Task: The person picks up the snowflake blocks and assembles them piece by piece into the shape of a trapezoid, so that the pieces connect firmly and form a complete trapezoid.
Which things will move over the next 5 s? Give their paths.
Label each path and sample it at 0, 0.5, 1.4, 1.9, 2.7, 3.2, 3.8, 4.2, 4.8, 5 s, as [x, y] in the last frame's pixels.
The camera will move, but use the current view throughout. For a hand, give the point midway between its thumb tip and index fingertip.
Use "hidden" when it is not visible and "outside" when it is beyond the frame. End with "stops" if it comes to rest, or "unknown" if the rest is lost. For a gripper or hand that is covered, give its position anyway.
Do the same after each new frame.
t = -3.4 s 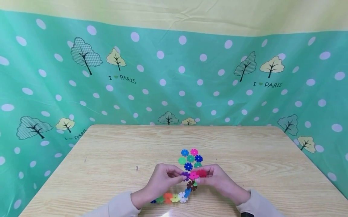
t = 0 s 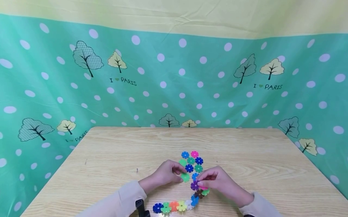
multicolored snowflake block chain: [195, 200] [195, 200] [196, 191] [195, 190] [195, 192] [195, 191] [196, 191] stops
purple snowflake block: [195, 186] [195, 184] [197, 179] [196, 178] [197, 180] [198, 179] [200, 180] stops
light green snowflake block: [185, 177] [183, 176] [182, 172] [187, 177] [189, 180] [190, 180] [193, 182] stops
left hand: [183, 179] [182, 179] [179, 174] [184, 180] [186, 183] [188, 183] [189, 185] [187, 184] [179, 164] [180, 163]

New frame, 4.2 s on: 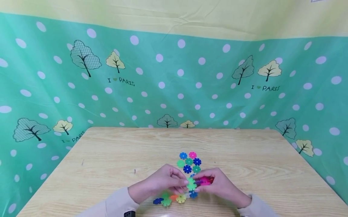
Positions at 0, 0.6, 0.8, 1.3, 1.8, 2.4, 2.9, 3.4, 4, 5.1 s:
multicolored snowflake block chain: [194, 194] [196, 194] [196, 194] [196, 194] [197, 193] [198, 192] [199, 191] [199, 192] [200, 192] [202, 197]
purple snowflake block: [198, 182] [200, 181] [200, 181] [200, 181] [201, 179] [202, 177] [202, 176] [202, 177] [203, 176] hidden
light green snowflake block: [191, 184] [192, 183] [193, 183] [192, 183] [193, 180] [194, 178] [194, 178] [195, 178] [196, 178] [200, 182]
light green snowflake block: [181, 163] [181, 163] [181, 163] [181, 163] [177, 167] [182, 173] [185, 176] [187, 177] [189, 177] [194, 179]
left hand: [186, 185] [177, 165] [178, 164] [178, 165] [175, 168] [179, 174] [181, 176] [183, 179] [186, 179] [189, 178]
right hand: [192, 185] [193, 184] [194, 184] [193, 184] [193, 182] [194, 180] stops

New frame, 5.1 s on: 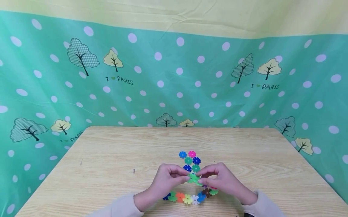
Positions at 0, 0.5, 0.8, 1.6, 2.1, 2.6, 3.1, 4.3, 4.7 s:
light green snowflake block: [200, 182] [203, 185] [205, 183] [203, 184] [204, 184] [206, 184] [207, 182] [205, 183] [202, 183]
light blue snowflake block: [183, 155] [183, 155] [183, 155] [183, 155] [177, 157] [172, 162] [181, 169] [188, 174] [187, 175]
left hand: [188, 178] [189, 177] [179, 161] [181, 155] [176, 158] [172, 164] [180, 173] [188, 178] [186, 178]

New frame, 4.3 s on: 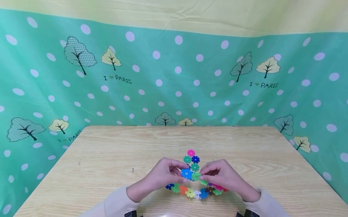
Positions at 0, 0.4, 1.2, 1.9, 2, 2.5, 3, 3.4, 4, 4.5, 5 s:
multicolored snowflake block chain: [204, 193] [201, 193] [199, 191] [198, 190] [198, 190] [197, 189] [197, 188] [197, 187] [195, 188] [194, 187] [193, 185]
light green snowflake block: [204, 182] [201, 182] [198, 182] [199, 182] [199, 182] [198, 182] [198, 183] [198, 182] [196, 182] stops
light green snowflake block: [196, 176] [194, 177] [191, 177] [190, 176] [191, 176] [190, 176] [191, 178] [191, 176] [189, 176] stops
left hand: [186, 177] [185, 177] [182, 178] [183, 178] [183, 177] [183, 177] [182, 179] [182, 178] [182, 176] [180, 170] [178, 172]
right hand: [198, 179] [195, 179] [191, 179] [190, 178] [190, 178] [190, 177] [190, 179] [190, 178] [189, 178] [188, 177] [186, 176]

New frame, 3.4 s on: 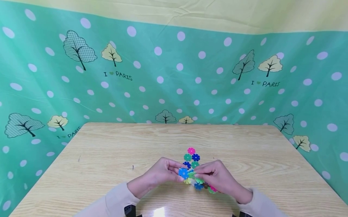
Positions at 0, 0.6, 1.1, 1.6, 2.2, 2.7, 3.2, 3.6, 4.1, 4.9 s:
multicolored snowflake block chain: [198, 186] [196, 186] [195, 185] [195, 183] [195, 182] [196, 187] [197, 192] [200, 195] [206, 201] [206, 201]
light green snowflake block: [192, 175] [190, 174] [190, 173] [189, 172] [190, 173] [192, 173] [195, 178] [199, 180] [207, 182] [206, 181]
light blue snowflake block: [184, 174] [183, 171] [183, 171] [181, 172] [183, 173] [184, 170] [187, 177] [192, 180] [199, 182] [198, 181]
left hand: [183, 176] [183, 174] [181, 169] [179, 170] [181, 171] [182, 172] [186, 180] [183, 173] [183, 166] [186, 166]
right hand: [191, 176] [190, 176] [189, 175] [187, 175] [188, 175] [190, 174] [187, 178] [191, 182] [199, 183] [196, 183]

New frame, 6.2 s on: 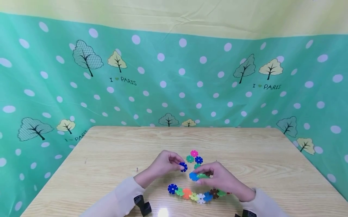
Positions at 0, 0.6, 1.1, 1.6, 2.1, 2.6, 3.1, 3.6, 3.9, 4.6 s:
multicolored snowflake block chain: [208, 197] [206, 193] [203, 192] [204, 195] [204, 200] [213, 202] [214, 201] stops
purple snowflake block: hidden hidden hidden [212, 185] [214, 188] [220, 188] [220, 187] [219, 187] [219, 187] [222, 188]
light green snowflake block: [202, 176] [200, 173] [199, 171] [199, 173] [202, 181] [210, 182] stops
light blue snowflake block: [194, 177] [193, 174] [193, 173] [193, 173] [196, 177] hidden hidden hidden hidden [204, 176]
dark blue snowflake block: [183, 167] [184, 168] [185, 168] [186, 169] [191, 171] [198, 174] [199, 174] [197, 174] [196, 175] [198, 171]
left hand: [182, 168] [183, 169] [184, 169] [185, 170] [188, 170] [184, 161] [188, 159] [188, 159] [188, 160] [183, 163]
right hand: [192, 179] [192, 175] [190, 174] [190, 175] [190, 174] [198, 175] [199, 174] [198, 175] [197, 176] [200, 173]

